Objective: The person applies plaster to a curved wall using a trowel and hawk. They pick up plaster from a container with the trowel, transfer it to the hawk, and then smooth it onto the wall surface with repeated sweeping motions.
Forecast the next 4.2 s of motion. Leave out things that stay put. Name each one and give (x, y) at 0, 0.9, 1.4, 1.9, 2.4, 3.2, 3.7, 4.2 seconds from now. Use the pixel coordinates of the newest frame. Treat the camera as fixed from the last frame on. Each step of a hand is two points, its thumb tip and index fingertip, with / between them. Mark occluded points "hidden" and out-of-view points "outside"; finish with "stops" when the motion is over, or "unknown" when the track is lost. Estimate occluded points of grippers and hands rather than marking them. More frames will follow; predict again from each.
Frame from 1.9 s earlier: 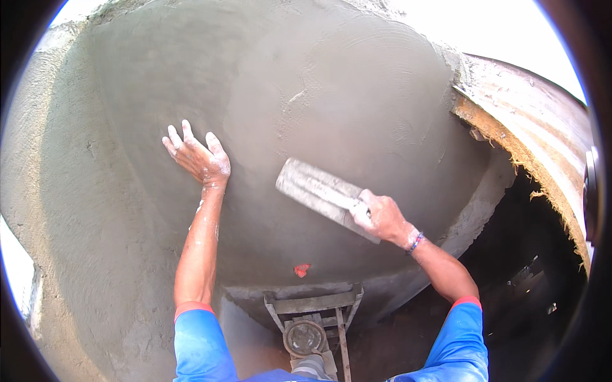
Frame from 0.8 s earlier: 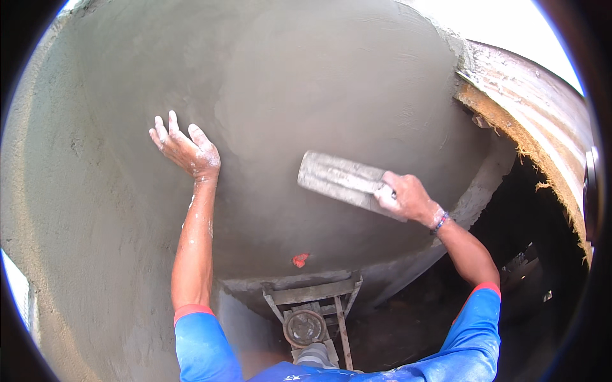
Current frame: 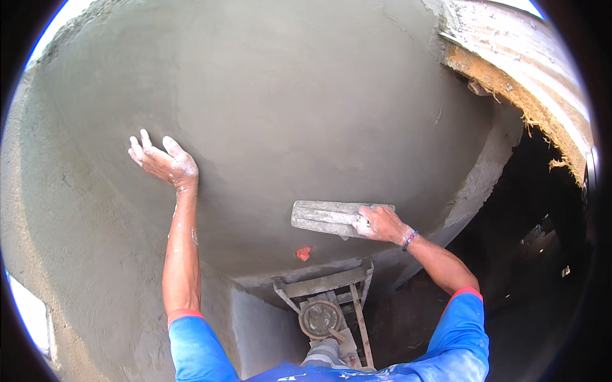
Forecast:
rectangular metal plastering trowel: (341, 220) (330, 169) (409, 80) (303, 177) (389, 33) (366, 210) (425, 102) (370, 223)
left hand: (165, 138)/(141, 131) (167, 138)/(142, 130) (165, 140)/(140, 132) (168, 136)/(142, 128) (167, 139)/(142, 131) (156, 141)/(135, 134) (157, 142)/(135, 135) (153, 140)/(131, 133)
right hand: (358, 224)/(364, 211) (334, 186)/(346, 176) (426, 83)/(421, 98) (317, 189)/(328, 174) (400, 46)/(412, 46) (383, 221)/(390, 213) (443, 119)/(453, 115) (384, 230)/(390, 228)

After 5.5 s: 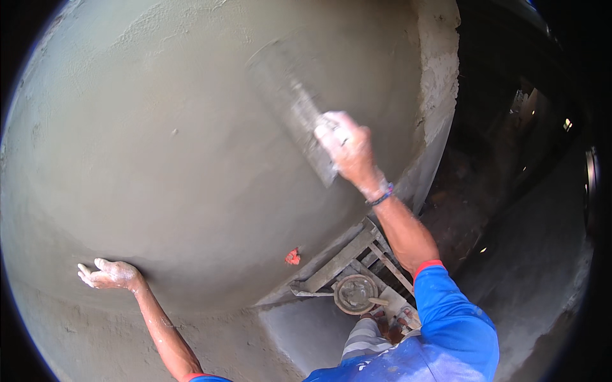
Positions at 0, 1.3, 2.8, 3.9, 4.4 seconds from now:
rectangular metal plastering trowel: (301, 110) (419, 77) (387, 118) (398, 63) (264, 208)
right hand: (320, 137)/(325, 123) (424, 75)/(417, 80) (397, 118)/(396, 115) (408, 55)/(402, 60) (285, 216)/(284, 202)

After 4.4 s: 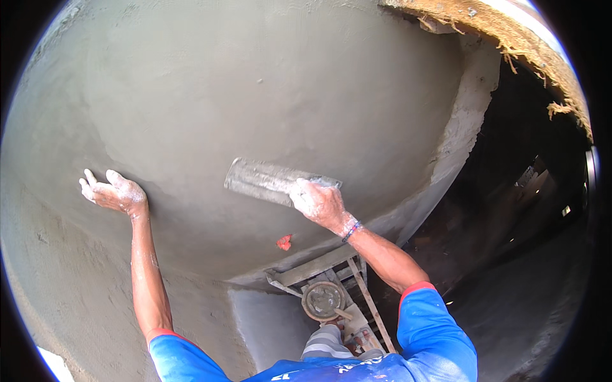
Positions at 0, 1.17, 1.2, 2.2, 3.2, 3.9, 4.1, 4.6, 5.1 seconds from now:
rectangular metal plastering trowel: (282, 184) (280, 184) (291, 158) (361, 14) (317, 17) (332, 24) (263, 165) outside (252, 174)
left hand: (107, 172)/(86, 172) (111, 169)/(88, 169) (111, 169)/(88, 169) (114, 168)/(89, 167) (117, 168)/(92, 169) (119, 166)/(91, 167) (119, 166)/(91, 167) (122, 164)/(93, 166) (119, 165)/(95, 164)
right hand: (298, 198)/(302, 185) (305, 195)/(303, 183) (315, 175)/(315, 163) (369, 29)/(376, 22) (320, 11)/(326, 6) (342, 41)/(348, 38) (280, 171)/(287, 160) outside/(354, 7) (259, 181)/(266, 168)

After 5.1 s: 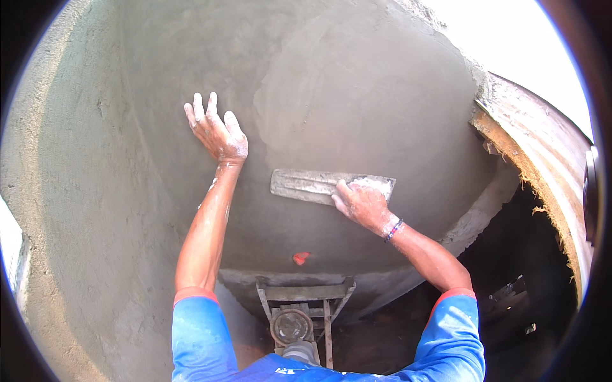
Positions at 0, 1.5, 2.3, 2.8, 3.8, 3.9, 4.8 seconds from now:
rectangular metal plastering trowel: (332, 188) (384, 163) (415, 75) (324, 202) (365, 67) (375, 47) (356, 276)
right hand: (336, 196)/(345, 189) (399, 177)/(407, 168) (424, 79)/(425, 82) (329, 203)/(336, 192) (376, 77)/(385, 70) (369, 42)/(379, 39) (363, 272)/(358, 276)

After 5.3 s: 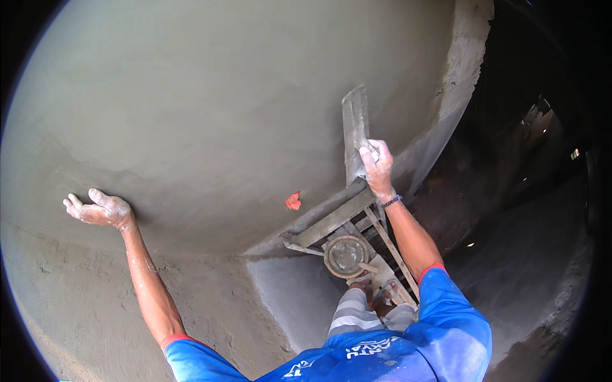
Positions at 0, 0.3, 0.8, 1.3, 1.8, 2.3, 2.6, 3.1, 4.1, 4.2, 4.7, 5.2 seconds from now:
rectangular metal plastering trowel: (357, 137) (301, 172) (375, 120) (288, 211) (302, 158) (394, 62) (306, 176) (404, 74) (299, 155) (303, 165) (316, 129) (416, 45)
left hand: (93, 187)/(71, 195) (88, 189)/(67, 198) (76, 196)/(61, 200) (78, 196)/(61, 202) (81, 195)/(62, 200) (85, 192)/(65, 199) (83, 198)/(64, 201) (78, 205)/(60, 208) (87, 199)/(68, 203) stops
right hand: (363, 148)/(367, 143) (311, 180)/(318, 174) (380, 131)/(381, 129) (300, 212)/(305, 206) (319, 166)/(325, 157) (390, 62)/(394, 58) (316, 177)/(320, 171) (407, 85)/(409, 84) (309, 161)/(315, 153) (317, 167)/(321, 157) (331, 139)/(338, 131) (423, 43)/(422, 45)

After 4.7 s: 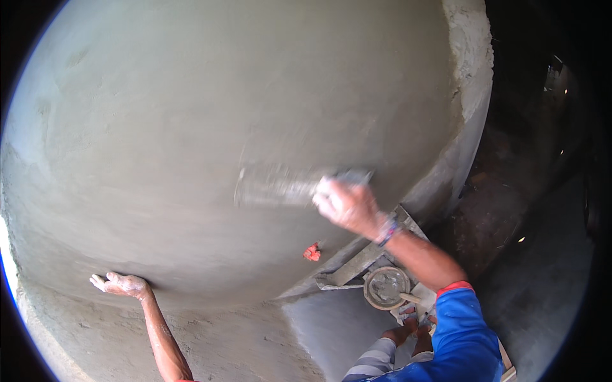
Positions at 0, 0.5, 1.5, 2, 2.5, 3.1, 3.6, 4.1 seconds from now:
rectangular metal plastering trowel: (303, 187) (393, 49) (284, 195) (230, 100) (153, 32) (166, 138) (243, 225) (238, 170)
left hand: (108, 274)/(93, 276) (109, 273)/(94, 275) (113, 272)/(98, 274) (112, 274)/(97, 275) (113, 269)/(97, 270) (116, 267)/(99, 269) (116, 264)/(99, 266) unknown
right hand: (323, 195)/(328, 184) (400, 44)/(402, 46) (304, 192)/(306, 178) (270, 98)/(282, 80) (185, 45)/(177, 35) (201, 151)/(196, 122) (255, 218)/(242, 197) (259, 174)/(247, 153)

